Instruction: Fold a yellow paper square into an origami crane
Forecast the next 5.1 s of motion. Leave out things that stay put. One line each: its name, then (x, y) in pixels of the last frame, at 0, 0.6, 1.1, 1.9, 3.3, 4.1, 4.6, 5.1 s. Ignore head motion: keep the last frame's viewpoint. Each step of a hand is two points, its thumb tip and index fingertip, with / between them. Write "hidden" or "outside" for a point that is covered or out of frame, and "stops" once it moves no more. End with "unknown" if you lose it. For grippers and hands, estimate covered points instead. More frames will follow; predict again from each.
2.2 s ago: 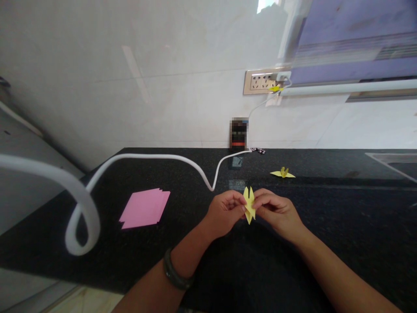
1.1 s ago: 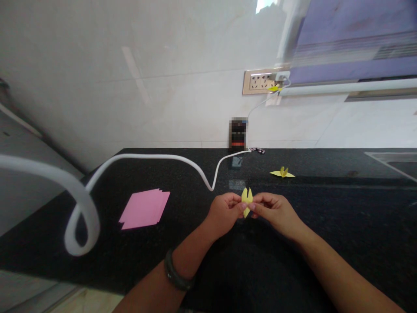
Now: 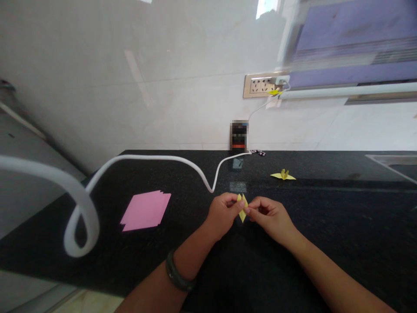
yellow origami crane: (242, 208) (246, 212) (247, 216) (247, 212) (242, 206) (245, 204) (250, 204) (247, 209)
left hand: (246, 203)/(247, 204) (249, 205)/(250, 214) (252, 211)/(252, 219) (252, 208)/(251, 214) (248, 205)/(246, 210) (247, 204)/(247, 201) (250, 205)/(250, 213) (246, 209)/(248, 213)
right hand: (247, 211)/(249, 213) (251, 206)/(247, 208) (252, 212)/(248, 208) (255, 210)/(252, 213) (253, 212)/(250, 215) (252, 205)/(249, 206) (256, 203)/(256, 207) (253, 210)/(243, 200)

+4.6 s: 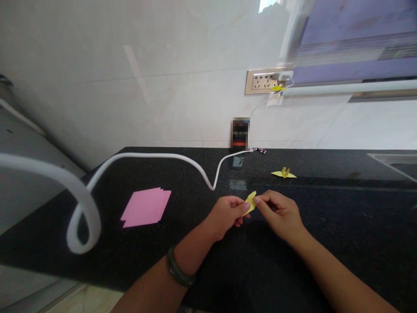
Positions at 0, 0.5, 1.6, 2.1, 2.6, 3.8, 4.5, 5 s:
left hand: (251, 204)/(251, 211) (247, 207)/(249, 211) (247, 205)/(247, 218) (246, 203)/(247, 211) (246, 203)/(245, 212) (243, 198)/(246, 208) (241, 197)/(242, 206) (235, 191)/(238, 202)
right hand: (257, 201)/(256, 205) (254, 208)/(243, 198) (250, 207)/(250, 215) (252, 205)/(252, 210) (252, 204)/(252, 212) (257, 199)/(258, 209) (260, 197)/(260, 208) (264, 193)/(264, 206)

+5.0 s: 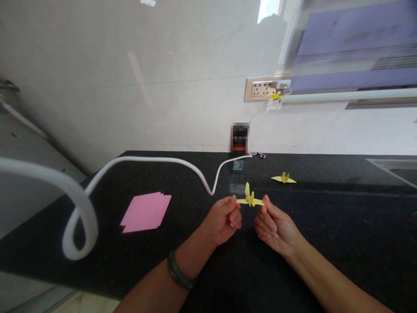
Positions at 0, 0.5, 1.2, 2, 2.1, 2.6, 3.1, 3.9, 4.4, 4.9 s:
yellow origami crane: (250, 200) (249, 200) (243, 195) (250, 208) (250, 205) (249, 201) (270, 173) (262, 175) (260, 176) hidden
left hand: (235, 197)/(238, 208) (232, 193)/(235, 206) (228, 190)/(226, 206) (226, 191)/(225, 207) (224, 190)/(224, 204) stops
right hand: (264, 198)/(264, 212) (262, 198)/(263, 213) (270, 190)/(271, 213) (260, 202)/(259, 201) (262, 199)/(261, 200) (259, 199)/(259, 200) (279, 170)/(279, 172) (268, 171)/(270, 171) (266, 173)/(272, 176) unknown

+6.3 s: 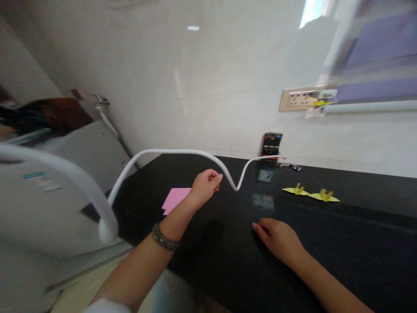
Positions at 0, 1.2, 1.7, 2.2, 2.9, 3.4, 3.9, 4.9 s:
pink paper sheet: (176, 199) (180, 202) (176, 193) (264, 201) (263, 206) (266, 216) (267, 213) (272, 217)
left hand: (221, 178)/(219, 183) (176, 198)/(166, 199) (175, 186)/(173, 187) (257, 198)/(253, 203) (256, 197)/(265, 197) (260, 202)/(269, 203) (272, 227)/(270, 203) (270, 214)/(274, 212)
right hand: (255, 225)/(261, 236) (251, 229)/(258, 242) (251, 229)/(258, 241) (277, 208)/(272, 204) (283, 229)/(272, 224) (281, 219)/(278, 220) (281, 216)/(279, 219) (288, 216)/(288, 222)

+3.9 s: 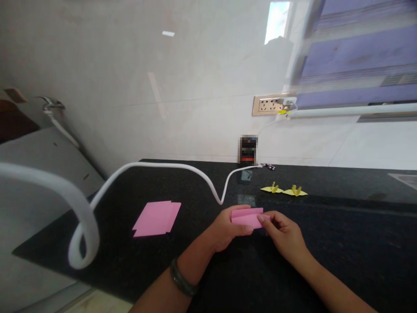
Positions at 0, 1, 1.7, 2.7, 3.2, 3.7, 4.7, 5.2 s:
pink paper sheet: (248, 218) (252, 223) (255, 224) (254, 223) (254, 223) (254, 223) (255, 233) (256, 233)
left hand: (253, 233)/(250, 207) (250, 219)/(254, 215) (250, 220)/(252, 215) (248, 216)/(247, 216) unknown

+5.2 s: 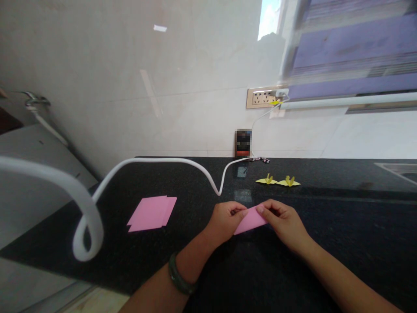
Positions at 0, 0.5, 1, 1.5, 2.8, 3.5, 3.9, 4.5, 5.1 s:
pink paper sheet: (251, 220) (252, 226) (254, 217) (249, 211) (250, 217) (248, 217) (240, 205) (251, 213) (245, 220)
left hand: (246, 212)/(249, 213) (249, 218)/(251, 223) (249, 213)/(248, 216) (243, 205)/(243, 210) (243, 211)/(247, 213) (245, 210)/(248, 215) (228, 197)/(231, 199) (229, 194)/(232, 193) (237, 202)/(235, 210)
right hand: (260, 209)/(258, 213) (260, 211)/(259, 215) (252, 214)/(250, 214) (259, 208)/(258, 214) (258, 216)/(253, 218) (258, 217)/(254, 219) (270, 205)/(268, 206) (261, 211)/(259, 216) (260, 207)/(256, 210)

